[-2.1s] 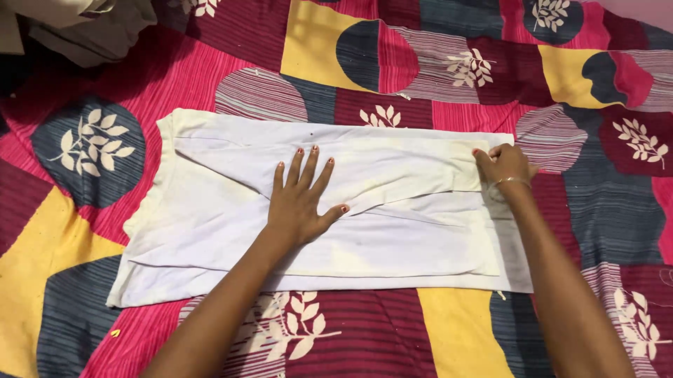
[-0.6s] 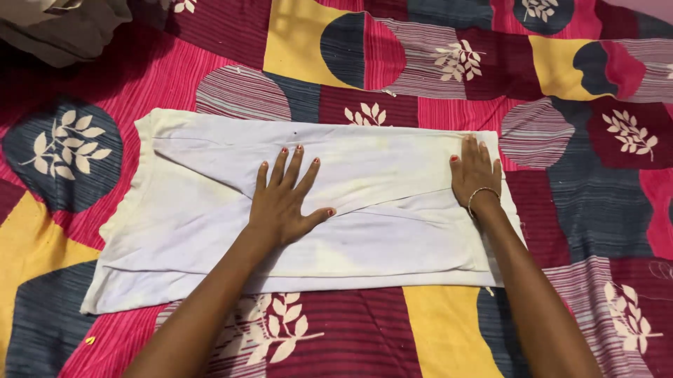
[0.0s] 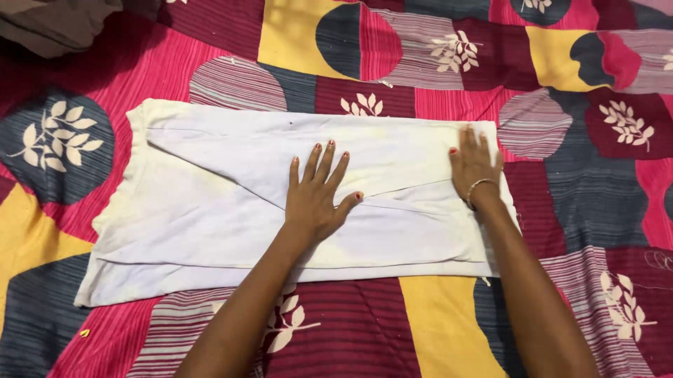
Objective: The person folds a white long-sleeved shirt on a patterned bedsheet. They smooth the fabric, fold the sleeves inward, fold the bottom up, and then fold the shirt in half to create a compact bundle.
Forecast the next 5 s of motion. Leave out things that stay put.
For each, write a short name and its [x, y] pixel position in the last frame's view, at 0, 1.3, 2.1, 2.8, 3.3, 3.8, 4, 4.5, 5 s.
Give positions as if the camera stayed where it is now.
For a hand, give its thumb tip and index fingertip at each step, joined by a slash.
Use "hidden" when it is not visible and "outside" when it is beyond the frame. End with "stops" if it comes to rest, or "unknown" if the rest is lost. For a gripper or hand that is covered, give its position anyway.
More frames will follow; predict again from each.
white long-sleeved shirt: [300, 197] [309, 194] [320, 207] [326, 212] [315, 210] [312, 206] [311, 201] [302, 206] [290, 213]
left hand: [360, 195]/[345, 153] [351, 216]/[335, 174] [275, 232]/[253, 193] [216, 248]/[176, 207] [228, 242]/[198, 199] [259, 229]/[239, 182] [372, 222]/[364, 176] [450, 169]/[482, 147] [463, 165]/[492, 156]
right hand: [454, 151]/[464, 128] [490, 242]/[508, 215] [404, 239]/[427, 210] [399, 242]/[423, 210] [414, 239]/[434, 210] [484, 257]/[511, 230] [488, 261]/[521, 238] [466, 265]/[526, 239] [460, 263]/[517, 237]

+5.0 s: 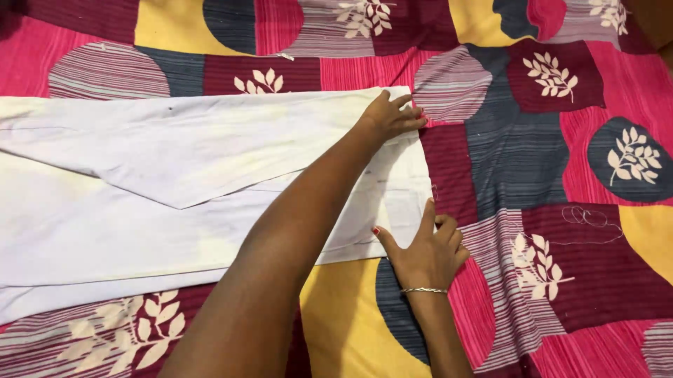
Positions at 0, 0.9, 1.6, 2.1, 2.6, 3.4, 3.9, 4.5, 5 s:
white long-sleeved shirt: [205, 194] [195, 187] [163, 194] [151, 189] [155, 185] [146, 188] [151, 184] [129, 193] [134, 189]
left hand: [396, 132]/[426, 120] [394, 114]/[394, 108] [248, 126]/[251, 124] [230, 113]/[235, 112] [191, 107]/[201, 112] [192, 192]/[185, 203] [214, 249]/[186, 251] [231, 296]/[190, 237] [191, 269]/[203, 231]
right hand: [376, 232]/[434, 202] [384, 232]/[406, 217] [286, 271]/[273, 239] [261, 264]/[244, 228] [220, 239]/[224, 216] [276, 247]/[312, 209] [312, 239]/[332, 243] [307, 242]/[315, 217] [326, 240]/[317, 229]

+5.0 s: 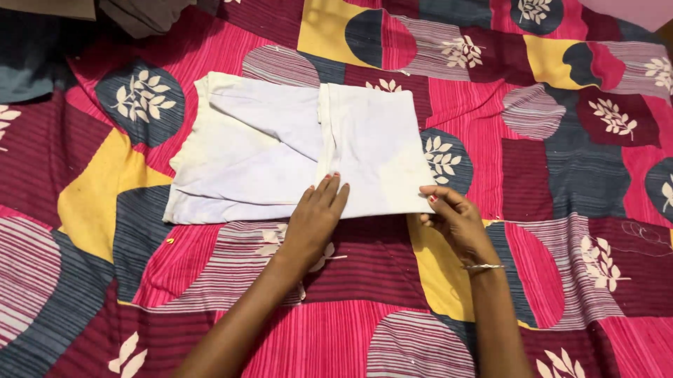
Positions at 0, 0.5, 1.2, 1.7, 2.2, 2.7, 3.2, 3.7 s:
white long-sleeved shirt: [300, 150] [298, 157] [300, 155] [300, 155] [292, 158] [293, 165] [292, 165] [302, 155]
left hand: [326, 215]/[343, 185] [331, 175]/[327, 179] [334, 93]/[325, 94] [343, 103]/[337, 90] [367, 119]/[361, 102] [365, 129]/[355, 100] [364, 132]/[355, 102] [383, 172]/[374, 140]
right hand: [432, 200]/[422, 194] [388, 191]/[389, 177] [315, 186]/[334, 152] [326, 185]/[338, 159] [378, 123]/[392, 99] [388, 128]/[401, 110] [385, 139]/[411, 121] [386, 176]/[401, 153]

